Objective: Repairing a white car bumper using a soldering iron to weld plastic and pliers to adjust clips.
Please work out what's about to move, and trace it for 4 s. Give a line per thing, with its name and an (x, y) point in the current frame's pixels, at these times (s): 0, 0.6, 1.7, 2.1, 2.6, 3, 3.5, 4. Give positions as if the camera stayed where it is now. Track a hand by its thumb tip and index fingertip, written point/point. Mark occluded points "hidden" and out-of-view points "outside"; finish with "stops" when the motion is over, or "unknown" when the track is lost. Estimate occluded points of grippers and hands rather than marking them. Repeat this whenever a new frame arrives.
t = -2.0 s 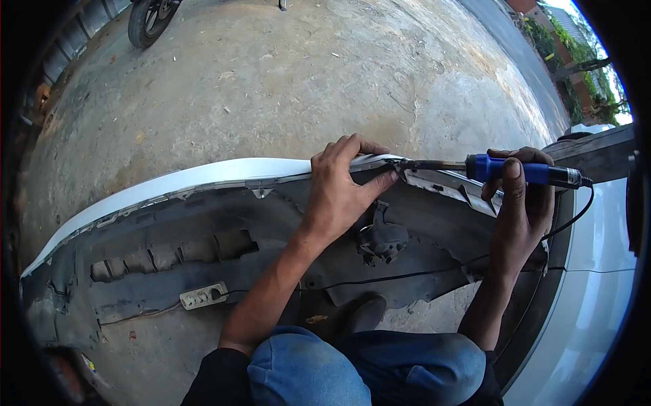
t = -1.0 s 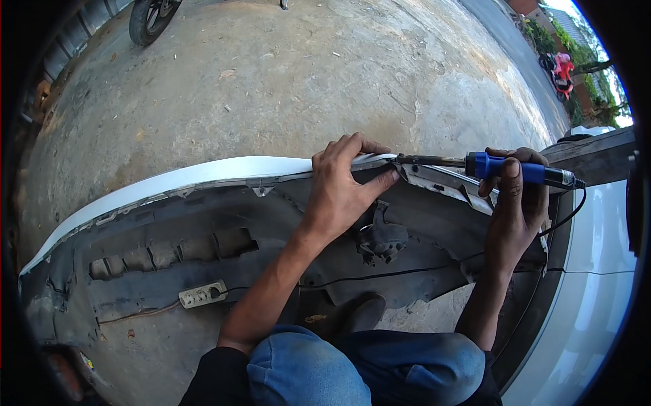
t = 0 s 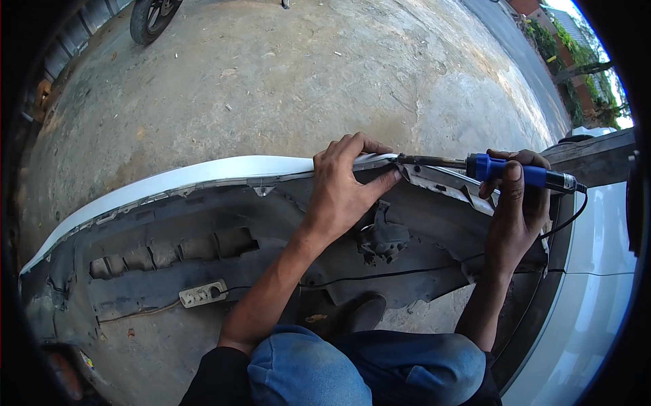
blue-handled soldering iron: (486, 167) (487, 168) (486, 186) (485, 195) (491, 226) (509, 241) (459, 258) (460, 252)
right hand: (517, 165)/(513, 151) (517, 164)/(513, 151) (511, 187)/(518, 176) (516, 204)/(514, 190) (512, 265)/(512, 258) (529, 295)/(530, 255) (453, 295)/(470, 282) (453, 289)/(471, 275)

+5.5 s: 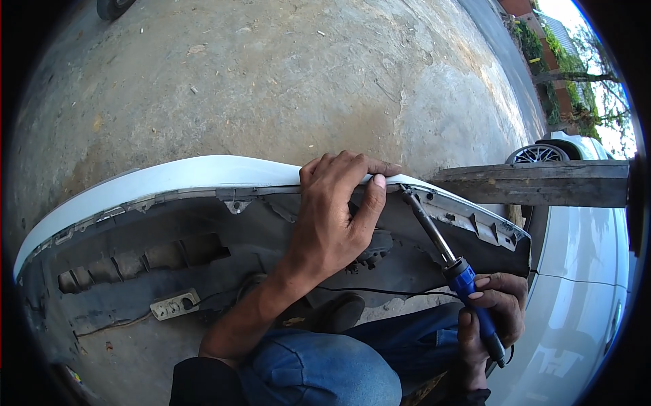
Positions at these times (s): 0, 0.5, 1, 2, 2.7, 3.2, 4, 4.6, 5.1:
blue-handled soldering iron: (459, 275) (473, 268) (473, 266) (476, 266) (482, 263) (479, 257) (483, 252) stops
left hand: (385, 180)/(387, 175) (385, 179)/(387, 174) (385, 179)/(388, 173) (390, 183)/(386, 173) (392, 187)/(386, 174) (390, 188)/(387, 175) (400, 205)/(385, 176) (401, 199)/(386, 176) (397, 198)/(387, 174)
right hand: (456, 313)/(470, 298) (475, 307)/(490, 286) (476, 304)/(491, 285) (483, 302)/(493, 282) (497, 295)/(500, 276) (492, 293)/(498, 271) (502, 285)/(502, 265) stops

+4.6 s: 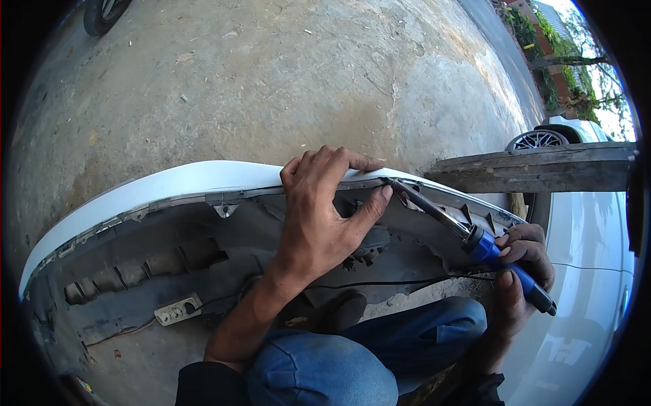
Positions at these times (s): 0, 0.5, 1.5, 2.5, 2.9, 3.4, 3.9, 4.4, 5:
blue-handled soldering iron: (479, 243) (479, 243) (480, 242) (479, 241) (479, 242) (479, 242) (484, 245) (485, 246) (438, 297)
left hand: (388, 194)/(371, 172) (384, 194)/(372, 169) (385, 196)/(371, 169) (389, 197)/(373, 167) (387, 197)/(372, 167) (385, 196)/(374, 172) (377, 196)/(371, 169) (366, 198)/(370, 170) (354, 178)/(363, 167)
right hand: (499, 278)/(501, 256) (500, 279)/(500, 257) (501, 276)/(502, 253) (500, 275)/(502, 253) (501, 274)/(503, 253) (502, 274)/(503, 249) (508, 276)/(507, 254) (506, 274)/(505, 254) (432, 345)/(450, 309)

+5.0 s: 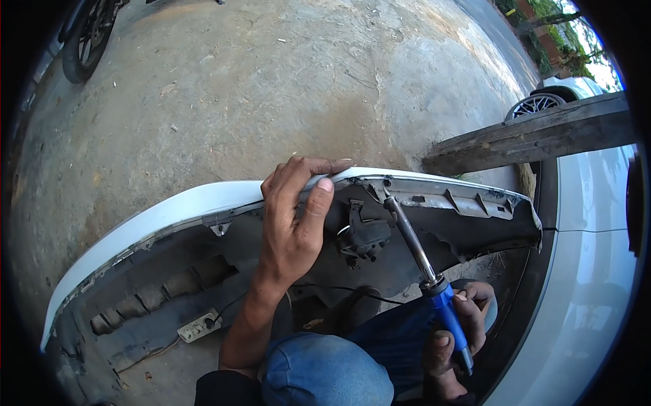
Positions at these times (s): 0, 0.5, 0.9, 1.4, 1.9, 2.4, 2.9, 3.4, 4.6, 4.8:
blue-handled soldering iron: (434, 287) (393, 301) (389, 291) (360, 283) stops
left hand: (328, 182)/(340, 169) (320, 147)/(328, 171) (314, 132)/(323, 159) (324, 130)/(343, 163) (324, 133)/(343, 164) (327, 135)/(345, 165) (326, 136)/(338, 166) (325, 136)/(335, 165) (330, 147)/(331, 166) (330, 148)/(330, 167)
right hand: (431, 338)/(449, 298) (345, 360)/(362, 348) (377, 358)/(376, 328) (339, 331)/(369, 296) (342, 329)/(373, 292) (344, 328)/(375, 291) (343, 329)/(374, 291) (348, 334)/(380, 291) (341, 325)/(369, 296) (340, 326)/(370, 297)

